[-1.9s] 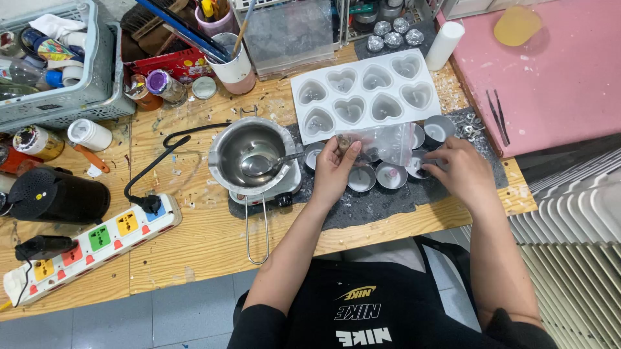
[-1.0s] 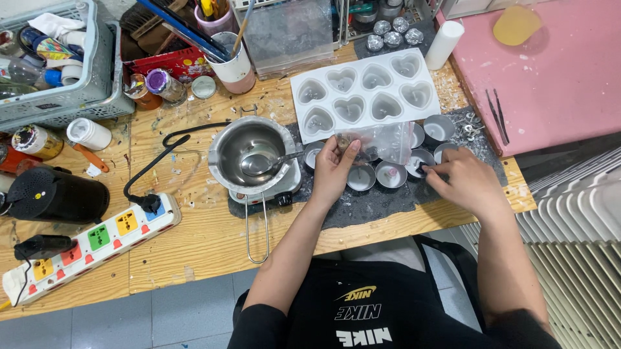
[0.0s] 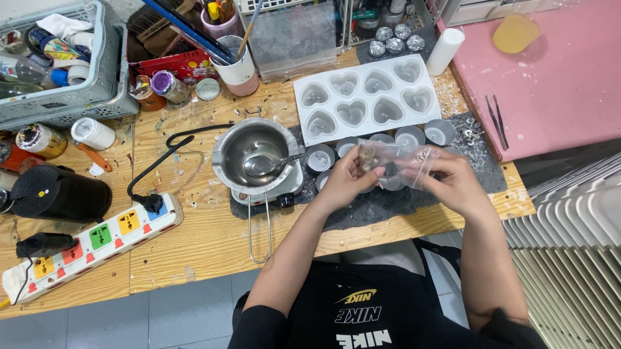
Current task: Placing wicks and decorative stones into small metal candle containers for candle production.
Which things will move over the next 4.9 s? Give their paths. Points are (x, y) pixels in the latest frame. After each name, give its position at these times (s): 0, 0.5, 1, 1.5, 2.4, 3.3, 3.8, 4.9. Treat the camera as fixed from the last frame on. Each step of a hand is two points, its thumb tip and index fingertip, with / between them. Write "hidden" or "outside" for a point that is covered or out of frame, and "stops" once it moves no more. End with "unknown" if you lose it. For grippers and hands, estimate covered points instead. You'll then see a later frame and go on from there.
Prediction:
clear plastic zip bag of stones: (393, 163) (382, 156) (355, 126) (358, 129) (368, 133) (386, 155) (384, 156) (375, 144)
small black stone: hidden hidden (444, 127) (411, 137) stops
left hand: (381, 171)/(380, 150) (377, 166)/(372, 149) (346, 142)/(345, 133) (349, 143)/(349, 134) (348, 143)/(354, 136) (361, 152)/(367, 141) (356, 148)/(369, 142) (345, 140)/(355, 137)
right hand: (410, 178)/(403, 166) (415, 165)/(413, 155) (450, 133)/(452, 123) (415, 139)/(415, 132) (421, 125)/(420, 118) (387, 172)/(383, 160) (385, 172)/(381, 158) (445, 132)/(448, 127)

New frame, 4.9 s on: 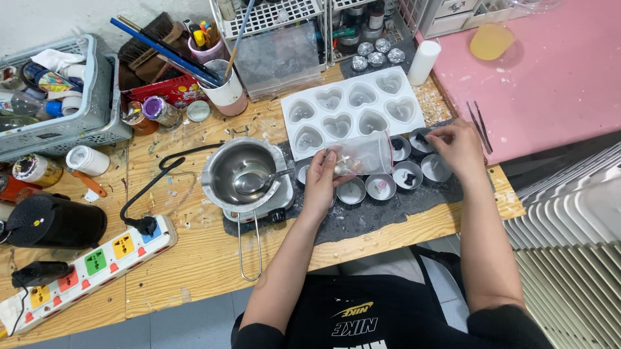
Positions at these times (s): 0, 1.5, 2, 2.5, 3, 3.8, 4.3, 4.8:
clear plastic zip bag of stones: (361, 155) (366, 160) (374, 170) (356, 153) (345, 145) (349, 145) (364, 153) (374, 163)
left hand: (331, 153)/(341, 149) (336, 156)/(345, 153) (364, 184)/(360, 155) (342, 161)/(337, 148) (332, 154)/(330, 147) (334, 153)/(332, 145) (346, 158)/(347, 149) (358, 171)/(360, 161)
right hand: (429, 139)/(431, 135) (424, 154)/(421, 143) (386, 186)/(378, 173) (407, 166)/(407, 156) (356, 199)/(354, 193) (351, 195)/(348, 189) (391, 167)/(388, 153) (387, 175)/(377, 162)

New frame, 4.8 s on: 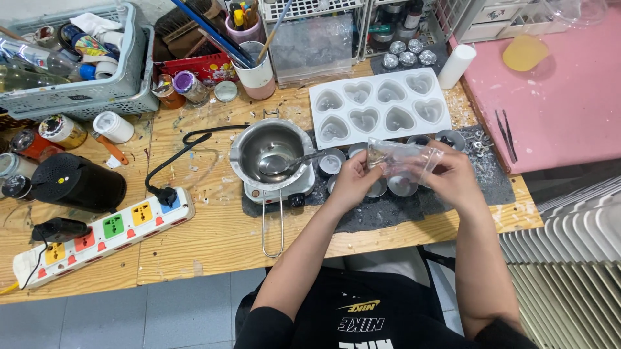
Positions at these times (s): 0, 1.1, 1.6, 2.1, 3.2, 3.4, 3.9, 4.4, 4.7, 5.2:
clear plastic zip bag of stones: (402, 160) (402, 164) (405, 165) (404, 165) (400, 186) (386, 203) (351, 204) (332, 218) stops
small yellow stone: hidden hidden hidden hidden hidden hidden (411, 173) (443, 174) (480, 168) (466, 172)
left hand: (383, 166)/(386, 157) (379, 159)/(386, 165) (386, 169)/(391, 163) (386, 168)/(388, 152) (374, 180)/(381, 179) (361, 202)/(370, 199) (330, 207)/(340, 202) (331, 211)/(334, 203) stops
right hand: (415, 173)/(407, 159) (401, 175)/(396, 160) (403, 177)/(398, 162) (404, 176)/(400, 161) (416, 194)/(414, 180) (401, 216)/(400, 199) (411, 187)/(414, 177) (443, 182)/(448, 174) (486, 170)/(492, 162) (471, 176)/(469, 167)

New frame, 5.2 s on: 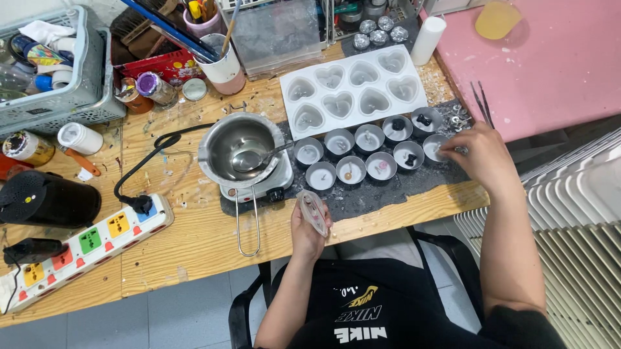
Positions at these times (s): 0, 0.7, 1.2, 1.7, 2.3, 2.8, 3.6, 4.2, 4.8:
clear plastic zip bag of stones: (313, 213) (314, 214) (349, 192) (377, 194) (377, 192) (375, 193) (346, 212) stops
left hand: (314, 204)/(314, 197) (312, 203)/(315, 197) (327, 189)/(336, 185) (355, 198)/(360, 188) (349, 200)/(356, 188) (352, 201)/(355, 187) (327, 216)/(328, 207) stops
right hand: (447, 155)/(445, 146) (440, 158)/(442, 151) (431, 189)/(432, 176) (400, 203)/(390, 193) (382, 207)/(376, 191) (380, 208)/(372, 195) (397, 206)/(396, 200) (392, 164)/(392, 156) (387, 168)/(386, 162)

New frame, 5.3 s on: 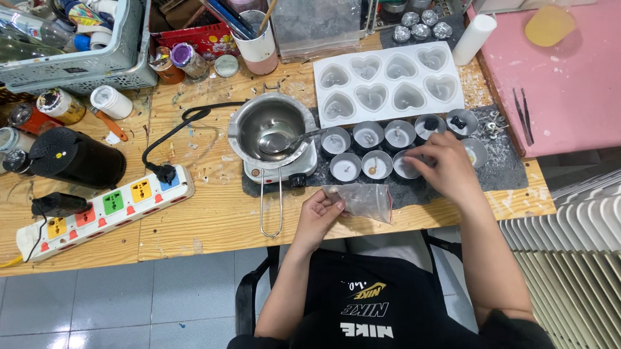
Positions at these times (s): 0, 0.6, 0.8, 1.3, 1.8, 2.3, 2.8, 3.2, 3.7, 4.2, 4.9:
clear plastic zip bag of stones: (362, 202) (391, 192) (392, 193) (372, 203) (362, 204) (346, 213) (347, 223) (349, 223) (354, 199) (384, 190) (392, 189)
left hand: (342, 204)/(344, 195) (361, 194)/(361, 194) (369, 199)/(368, 193) (359, 209)/(351, 201) (353, 211)/(344, 198) (330, 214)/(328, 201) (332, 220)/(331, 208) (334, 220)/(333, 207) (338, 205)/(335, 197) (352, 189)/(362, 174) (363, 180)/(375, 183)
right hand: (409, 163)/(409, 155) (411, 205)/(401, 191) (403, 200)/(397, 190) (377, 213)/(368, 200) (372, 213)/(363, 199) (357, 176)/(353, 162) (339, 175)/(337, 171) (338, 175)/(339, 170) (370, 169)/(368, 162) (405, 197)/(395, 184) (399, 201)/(387, 188)

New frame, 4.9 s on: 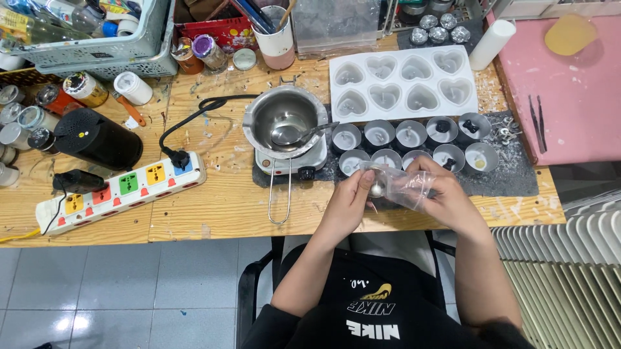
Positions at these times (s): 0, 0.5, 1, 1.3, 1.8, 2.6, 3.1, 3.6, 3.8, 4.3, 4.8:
clear plastic zip bag of stones: (400, 185) (407, 191) (414, 189) (414, 186) (404, 195) (398, 197) (387, 196) stops
left hand: (371, 174)/(383, 179) (385, 179)/(389, 186) (393, 188)/(388, 170) (401, 194)/(395, 176) (385, 199)/(383, 187) (379, 200)/(379, 190) (370, 197)/(371, 184) stops
right hand: (405, 198)/(395, 184) (407, 204)/(400, 190) (418, 202)/(407, 189) (413, 198)/(405, 187) (409, 207)/(400, 194) (428, 212)/(426, 200) (472, 155)/(474, 144) (438, 163)/(439, 158) (443, 162)/(441, 155) (447, 167)/(440, 159) (446, 167)/(438, 160)

